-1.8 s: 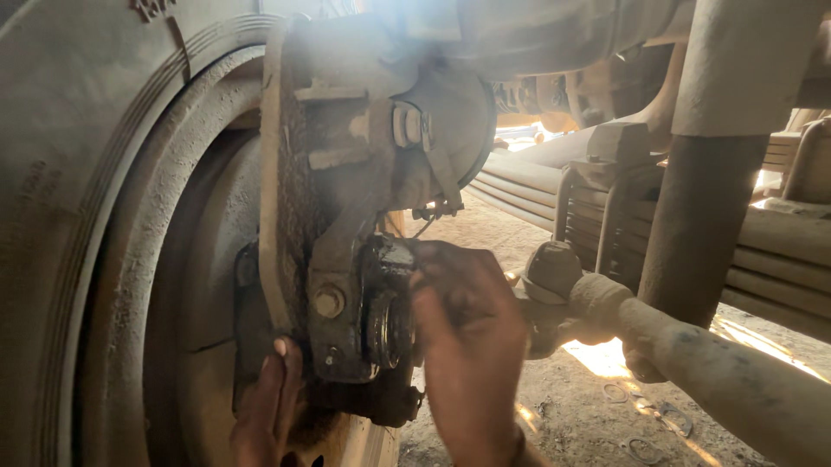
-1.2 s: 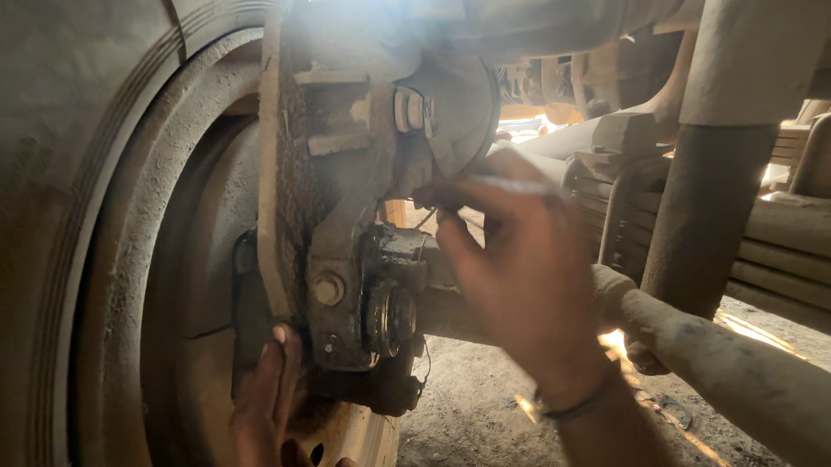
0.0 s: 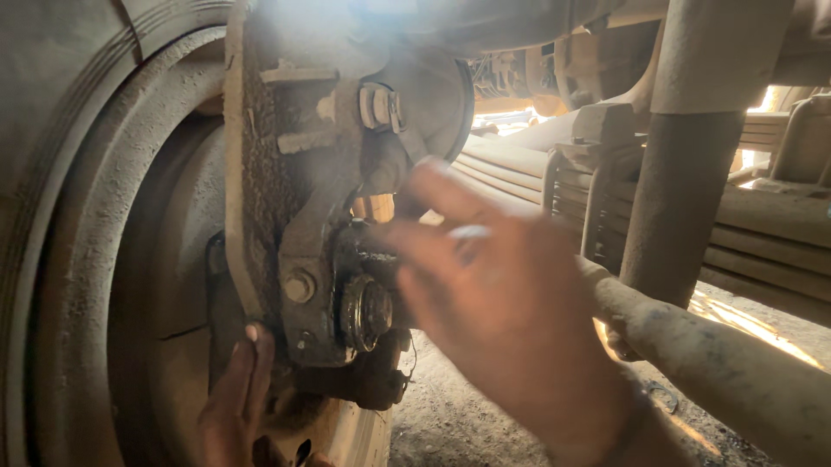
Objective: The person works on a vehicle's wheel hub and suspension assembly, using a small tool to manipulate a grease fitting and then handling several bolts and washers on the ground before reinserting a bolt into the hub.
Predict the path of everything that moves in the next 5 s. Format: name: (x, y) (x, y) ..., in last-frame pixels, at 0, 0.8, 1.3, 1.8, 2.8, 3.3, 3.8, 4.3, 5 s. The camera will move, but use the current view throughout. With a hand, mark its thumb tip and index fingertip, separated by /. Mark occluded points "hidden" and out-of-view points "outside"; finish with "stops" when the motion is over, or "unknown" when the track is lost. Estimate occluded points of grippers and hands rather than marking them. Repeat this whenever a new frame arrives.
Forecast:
thin flat metal scraper blade: hidden (392, 272) (398, 275) (387, 289) (368, 313) (347, 316) hidden hidden hidden
left hand: (269, 363)/(280, 345) (229, 339)/(248, 328) (230, 345)/(256, 342) (281, 406)/(237, 351) (259, 464)/(180, 364) (237, 459)/(157, 352) (223, 460)/(132, 353) outside/(114, 359) outside/(27, 414)
right hand: (381, 257)/(357, 227) (399, 285)/(389, 258) (385, 273)/(369, 249) (401, 275)/(381, 253) (386, 336)/(370, 318) (367, 332)/(362, 306) (277, 384)/(264, 348) (308, 403)/(305, 332) (261, 443)/(254, 403)

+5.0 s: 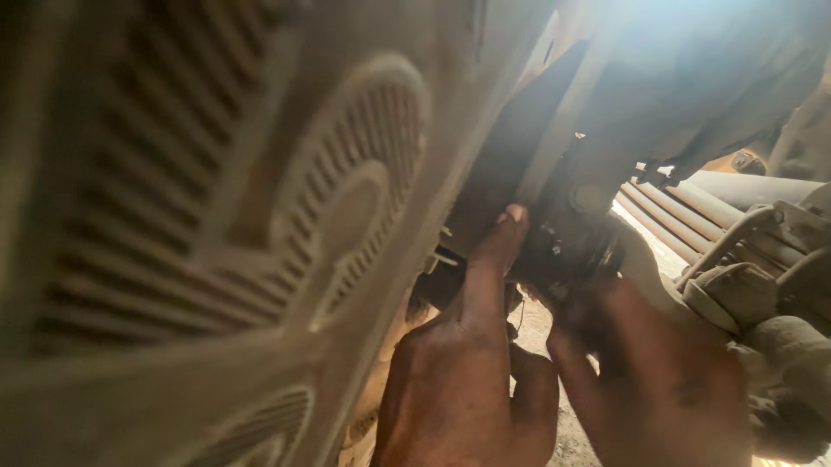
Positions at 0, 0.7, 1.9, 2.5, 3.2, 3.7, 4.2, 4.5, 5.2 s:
thin flat metal scraper blade: hidden hidden (765, 208) (818, 189) outside outside (793, 185) outside (739, 284)
left hand: (522, 354)/(495, 203) (535, 361)/(516, 218) (582, 344)/(567, 206) (595, 358)/(610, 204) (596, 364)/(587, 211) (609, 365)/(596, 215) (604, 373)/(597, 221) (607, 382)/(583, 225) (616, 366)/(619, 208)
right hand: (565, 340)/(588, 302) (627, 293)/(655, 264) (724, 193)/(732, 152) (782, 154)/(784, 104) outside outside (809, 206)/(803, 170) outside/(829, 161) (755, 313)/(751, 275)

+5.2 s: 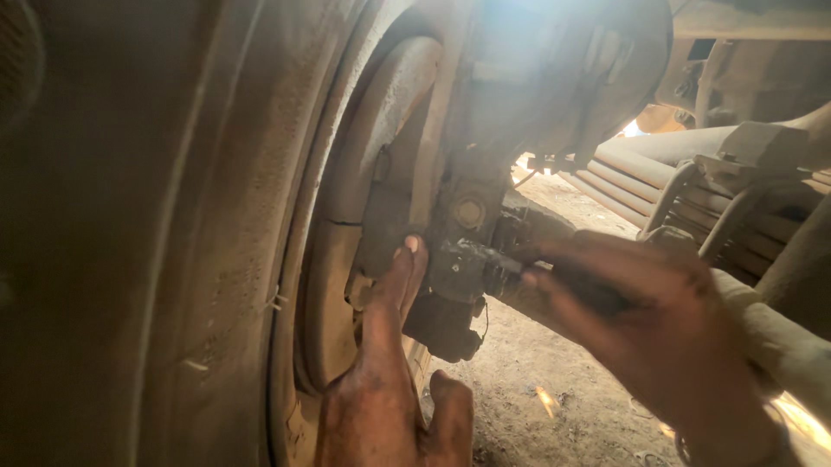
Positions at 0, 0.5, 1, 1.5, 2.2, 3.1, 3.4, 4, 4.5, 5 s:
thin flat metal scraper blade: (532, 272) (603, 303) (651, 281) (677, 252) (601, 268) hidden hidden (571, 327) (561, 320) (548, 283)
left hand: (427, 375)/(384, 237) (456, 369)/(425, 250) (477, 361)/(441, 255) (478, 368)/(440, 257) (484, 356)/(438, 263) (497, 351)/(442, 258) (512, 339)/(452, 259) (529, 348)/(440, 258) (501, 341)/(413, 249) (511, 348)/(424, 238)
right hand: (549, 296)/(540, 262) (606, 332)/(583, 297) (641, 286)/(635, 270) (642, 210)/(620, 180) (623, 298)/(600, 281) (566, 299)/(569, 292) (569, 289)/(567, 285) (575, 291)/(557, 302) (558, 290)/(538, 297) (562, 272)/(541, 283)

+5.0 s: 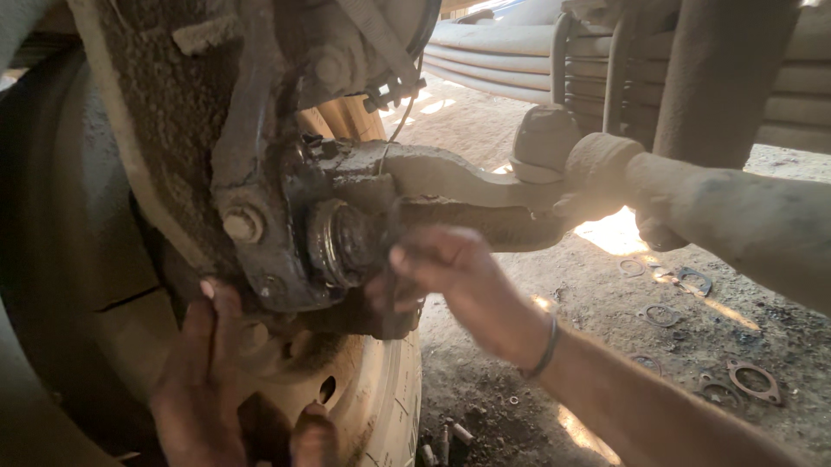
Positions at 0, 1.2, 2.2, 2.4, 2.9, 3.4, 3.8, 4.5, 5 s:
thin flat metal scraper blade: (392, 266) hidden (369, 324) (369, 349) (374, 380) (379, 351) (398, 309) hidden hidden
left hand: (320, 394)/(199, 296) (312, 377)/(212, 292) (306, 399)/(202, 308) (299, 406)/(193, 321) (301, 428)/(182, 341) (291, 438)/(178, 343) (303, 408)/(181, 329) (309, 396)/(179, 323) (293, 443)/(189, 394)
right hand: (399, 247)/(387, 268) (402, 231)/(382, 211) (369, 339)/(367, 320) (371, 313)/(354, 314) (359, 338)/(341, 356) (349, 320)/(342, 354) (394, 296)/(382, 312) (357, 286)/(360, 288) (371, 309)/(388, 351)

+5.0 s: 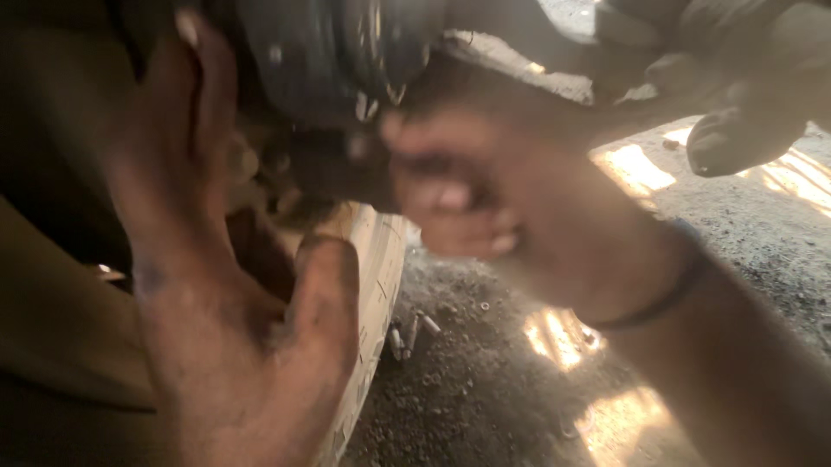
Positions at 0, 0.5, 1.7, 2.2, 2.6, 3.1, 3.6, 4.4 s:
thin flat metal scraper blade: hidden (460, 199) hidden hidden (560, 437) stops
bolt with thick metal sleeve: (396, 342) (396, 342) (396, 342) (396, 342) (396, 342) (396, 327) (391, 327) (412, 327)
long dark sleeved bolt: (412, 335) (412, 335) (412, 335) (412, 335) (412, 335) (411, 324) (410, 332) (398, 350)
bolt with pale metal sleeve: (428, 323) (428, 323) (428, 323) (428, 323) hidden hidden hidden (476, 304)
left hand: (312, 237)/(177, 144) (300, 284)/(240, 253) (448, 352)/(442, 355) (418, 335)/(399, 322) (416, 318)/(401, 310) (413, 317)/(404, 314) (411, 311)/(401, 312) (420, 311)/(416, 319)
right hand: (426, 105)/(441, 161) (468, 211)/(464, 220) (539, 407)/(543, 399) (437, 297)/(438, 291) (433, 301)/(434, 286) (428, 290)/(415, 280) (439, 299)/(439, 298) (493, 294)/(492, 300)

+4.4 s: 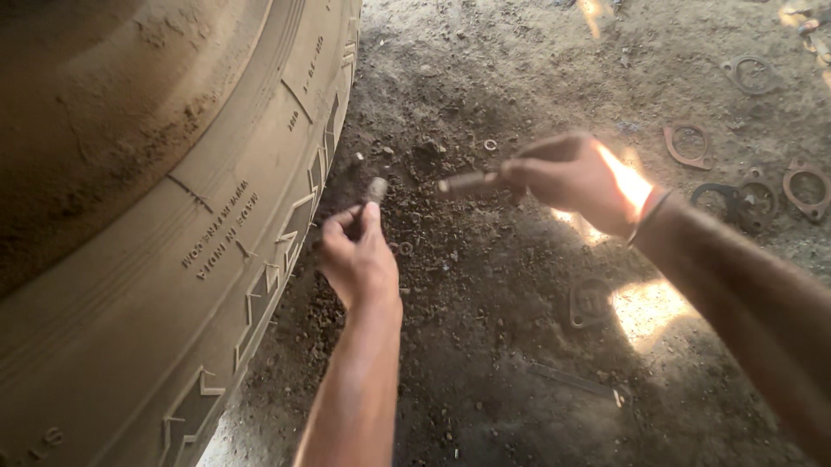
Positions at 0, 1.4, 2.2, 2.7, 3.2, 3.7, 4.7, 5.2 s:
bolt with thick metal sleeve: (374, 195) (362, 282) stops
long dark sleeved bolt: (353, 227) (357, 308) stops
bolt with pale metal sleeve: (473, 182) (379, 315) (372, 313) (370, 313) (369, 316) (369, 315) hidden hidden
left hand: (369, 200)/(363, 212) (336, 262)/(360, 258) (328, 258)/(348, 254) (326, 257)/(346, 254) (325, 256)/(345, 250) (326, 254)/(347, 248) (333, 254)/(353, 251) (335, 254)/(353, 250)
right hand: (510, 175)/(505, 183) (400, 226)/(407, 217) (396, 249)/(400, 236) (401, 209)/(397, 222) (381, 243)/(387, 232) (389, 238)/(391, 226) (478, 140)/(484, 135) (410, 135)/(413, 136)

